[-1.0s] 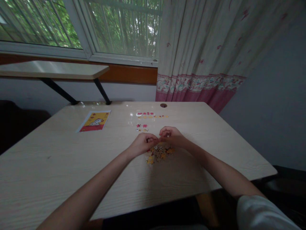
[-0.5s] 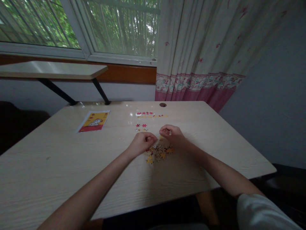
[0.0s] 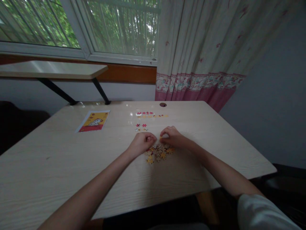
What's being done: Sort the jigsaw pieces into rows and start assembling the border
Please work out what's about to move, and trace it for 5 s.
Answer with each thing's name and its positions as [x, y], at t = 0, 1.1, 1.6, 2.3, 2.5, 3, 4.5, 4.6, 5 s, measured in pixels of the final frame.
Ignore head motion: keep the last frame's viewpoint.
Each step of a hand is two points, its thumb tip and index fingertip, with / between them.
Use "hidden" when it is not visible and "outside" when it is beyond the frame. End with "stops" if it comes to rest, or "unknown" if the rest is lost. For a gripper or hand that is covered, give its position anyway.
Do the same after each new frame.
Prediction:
yellow jigsaw piece: [161, 137] [156, 136] [169, 120] [172, 116] stops
white jigsaw piece with black marks: hidden hidden [151, 141] [152, 144] [153, 144] [150, 141] [157, 133] [159, 129] [159, 126]
left hand: [155, 141]/[156, 142] [154, 136]/[155, 139] [154, 144]/[154, 146] [156, 149]/[155, 147] [154, 149]/[155, 146] [157, 145]/[155, 145] [157, 136]/[155, 136] [155, 137]/[154, 137] [138, 144]/[139, 146]
right hand: [162, 141]/[161, 137] [158, 141]/[157, 135] [171, 123]/[170, 118] [174, 116]/[174, 114] [172, 117]/[172, 115] [170, 120]/[170, 116] [161, 133]/[161, 133] [163, 130]/[163, 130] [162, 126]/[163, 126]

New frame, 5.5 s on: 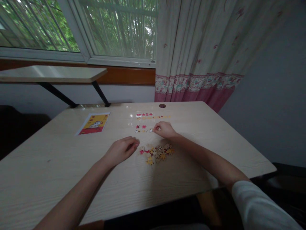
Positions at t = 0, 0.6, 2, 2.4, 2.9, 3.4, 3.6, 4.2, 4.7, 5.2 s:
red and white jigsaw piece: hidden hidden [151, 140] [162, 129] [155, 126] [150, 127] stops
pink-red jigsaw piece: hidden hidden hidden hidden [141, 146] [143, 144] [144, 142] [146, 141] [160, 128] [163, 123]
left hand: [137, 146]/[138, 147] [138, 150]/[144, 146] [141, 146]/[143, 139] [142, 148]/[141, 145] [141, 147]/[143, 146] [142, 145]/[142, 145] [142, 145]/[143, 144] [144, 145]/[144, 146] [138, 145]/[140, 145] [138, 155]/[142, 154]
right hand: [154, 131]/[154, 131] [162, 139]/[160, 139] [154, 141]/[154, 142] [165, 131]/[165, 130] [157, 127]/[158, 127] [153, 126]/[153, 126] [153, 129]/[152, 130] [148, 145]/[149, 141] [162, 131]/[162, 129] [166, 125]/[165, 122]

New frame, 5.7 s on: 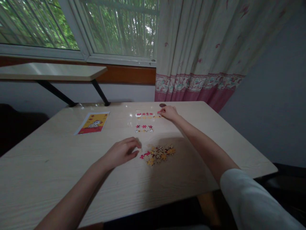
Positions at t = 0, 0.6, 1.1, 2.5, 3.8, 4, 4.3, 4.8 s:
red jigsaw edge piece: hidden [143, 144] [147, 142] hidden [147, 143] [147, 144] [148, 144] [160, 127]
left hand: [136, 151]/[140, 150] [138, 147]/[140, 147] [142, 148]/[144, 146] [141, 148]/[141, 148] [144, 145]/[145, 146] [144, 146]/[144, 148] [145, 147]/[145, 149] [146, 147]/[150, 144]
right hand: [161, 112]/[161, 112] [156, 116]/[155, 116] [148, 143]/[149, 143] [156, 124]/[157, 122] [151, 143]/[151, 142] [151, 145]/[151, 143] [152, 145]/[151, 144] [164, 127]/[163, 127]

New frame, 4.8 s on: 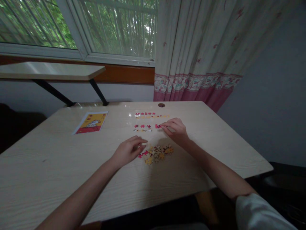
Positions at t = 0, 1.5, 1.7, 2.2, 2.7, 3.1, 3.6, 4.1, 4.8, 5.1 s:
red jigsaw edge piece: [158, 127] [157, 114] [157, 114] [157, 114] [157, 114] [157, 114] [157, 114] [155, 113] [158, 113] [159, 113]
pink-red jigsaw piece: hidden [143, 142] [143, 142] [145, 143] [161, 122] [156, 124] stops
left hand: [144, 146]/[148, 143] [140, 142]/[142, 143] [140, 141]/[142, 144] [142, 142]/[143, 146] [138, 143]/[141, 141] [138, 143]/[141, 142] stops
right hand: [162, 127]/[161, 127] [153, 132]/[152, 132] [148, 144]/[148, 143] [149, 144]/[149, 143] [165, 123]/[164, 123] [160, 124]/[159, 124] [160, 125]/[159, 125] [156, 113]/[155, 113] [158, 111]/[157, 111] [159, 113]/[159, 113]

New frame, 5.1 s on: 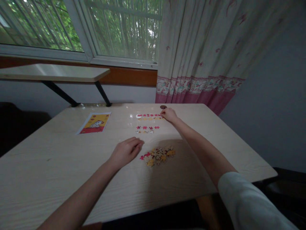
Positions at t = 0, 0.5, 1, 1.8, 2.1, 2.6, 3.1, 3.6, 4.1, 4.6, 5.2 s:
white jigsaw piece with black lines: hidden hidden hidden [151, 144] [151, 146] [151, 145] [154, 141] [165, 130] [160, 133] [158, 131] [157, 131]
left hand: [140, 146]/[143, 145] [142, 148]/[145, 148] [142, 148]/[146, 148] [149, 147]/[149, 149] [148, 148]/[148, 149] [148, 147]/[148, 149] [147, 144]/[147, 145] [143, 143]/[144, 144] stops
right hand: [161, 115]/[161, 114] [159, 123]/[157, 124] [162, 153]/[157, 149] [154, 147]/[149, 142] [155, 146]/[152, 139] [155, 145]/[155, 145] [158, 140]/[157, 140] [169, 130]/[167, 130] [164, 133]/[162, 133] [161, 131]/[160, 131] [169, 149]/[166, 148]

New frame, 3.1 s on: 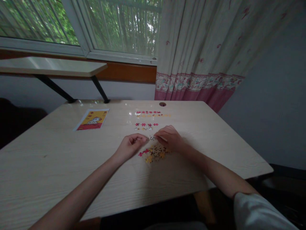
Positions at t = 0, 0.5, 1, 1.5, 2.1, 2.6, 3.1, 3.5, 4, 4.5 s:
white jigsaw piece with black lines: [153, 137] [164, 126] [159, 130] [157, 128] stops
yellow jigsaw piece: hidden hidden hidden hidden hidden [157, 141] [149, 144] [149, 144] [163, 126] [166, 123]
left hand: [146, 141]/[146, 142] [142, 140]/[143, 141] [142, 140]/[143, 142] [142, 141]/[143, 142] [142, 141]/[143, 142] [146, 144]/[146, 147] [149, 147]/[149, 149] [148, 146]/[147, 149] [144, 146]/[145, 148] [142, 146]/[143, 148]
right hand: [157, 137]/[156, 137] [168, 127]/[166, 127] [163, 130]/[161, 130] [160, 128]/[159, 128] [167, 146]/[165, 145] [159, 142]/[158, 141] [153, 148]/[151, 144] [155, 144]/[155, 142] [167, 127]/[167, 128] [171, 124]/[170, 124]

